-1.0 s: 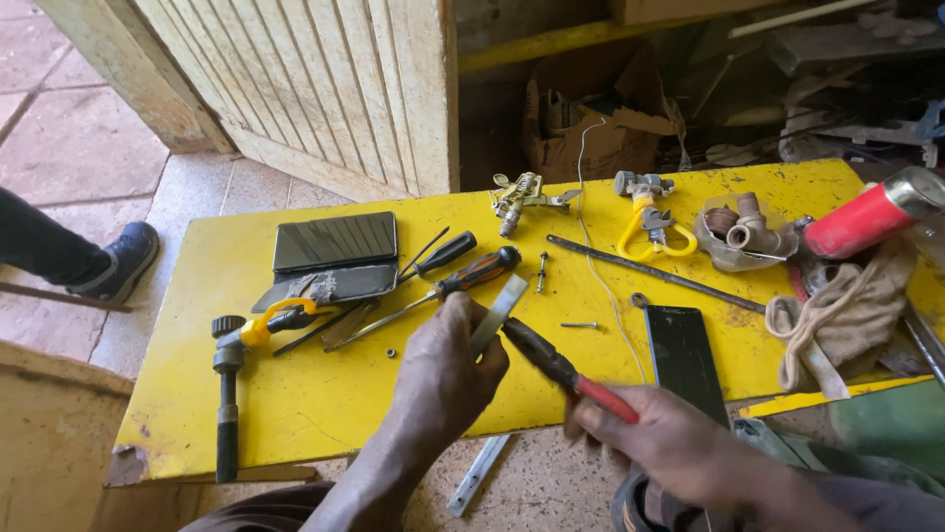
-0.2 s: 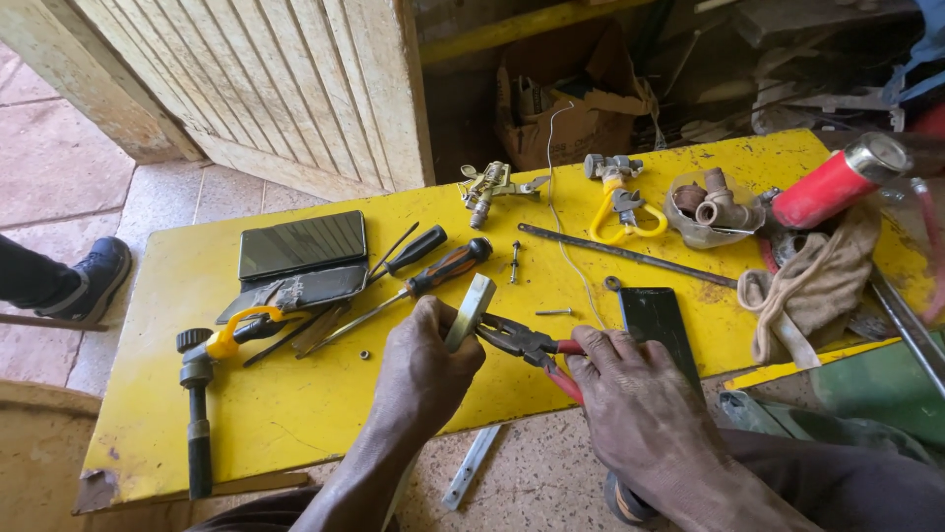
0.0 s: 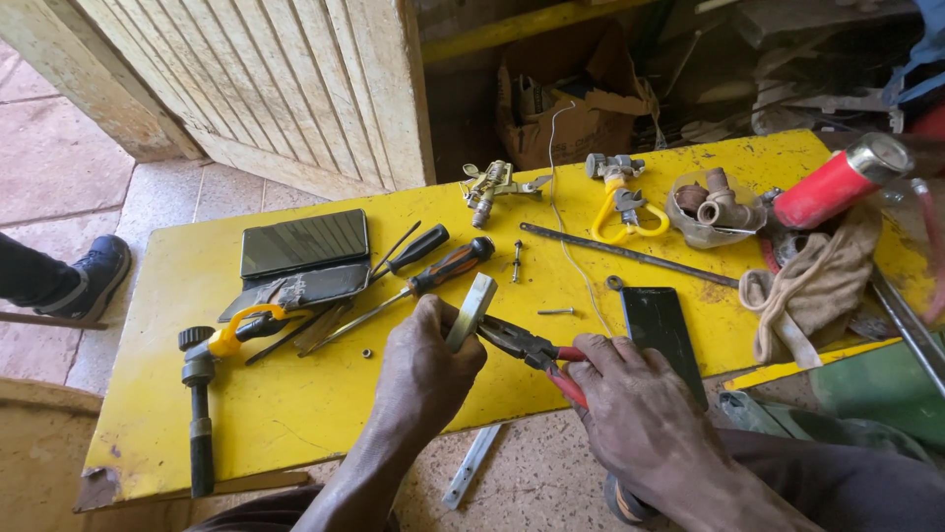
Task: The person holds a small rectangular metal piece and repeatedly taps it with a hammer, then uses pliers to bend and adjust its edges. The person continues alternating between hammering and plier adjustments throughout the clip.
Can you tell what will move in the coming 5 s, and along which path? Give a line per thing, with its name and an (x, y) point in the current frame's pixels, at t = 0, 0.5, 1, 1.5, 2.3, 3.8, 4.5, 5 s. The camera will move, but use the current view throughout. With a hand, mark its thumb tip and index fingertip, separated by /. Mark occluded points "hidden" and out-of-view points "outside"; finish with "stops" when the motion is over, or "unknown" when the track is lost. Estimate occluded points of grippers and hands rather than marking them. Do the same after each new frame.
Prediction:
red-handled pliers: (543, 356) (543, 376) (559, 356) (546, 348) (555, 375) (551, 355) (551, 380) (547, 359)
right hand: (559, 387)/(562, 368) (557, 415)/(543, 425) (590, 389)/(574, 369) (569, 385)/(575, 355) (568, 420)/(546, 422) (572, 395)/(581, 372) (577, 404)/(559, 442) (566, 398)/(576, 370)

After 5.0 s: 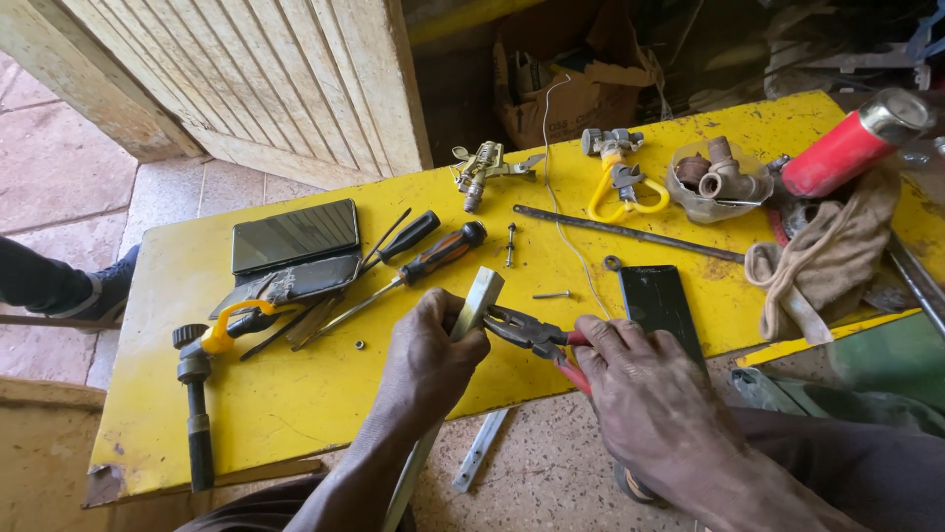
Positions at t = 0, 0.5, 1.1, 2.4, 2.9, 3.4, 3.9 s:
red-handled pliers: (552, 343) (555, 361) (552, 343) (566, 365) (567, 356) (559, 349) (574, 385)
long silver metal bar: (461, 334) (472, 331) (464, 332) (476, 337) (469, 340) (469, 340) (480, 346)
left hand: (480, 340)/(472, 325) (480, 332)/(478, 329) (480, 337)/(476, 324) (484, 339)/(482, 337) (489, 345)/(479, 331) (485, 348)/(481, 337) (491, 351)/(480, 350)
right hand: (572, 382)/(582, 352) (583, 387)/(559, 423) (566, 372)/(575, 352) (579, 400)/(569, 429) (585, 388)/(586, 371) (575, 383)/(589, 363) (607, 413)/(591, 449)

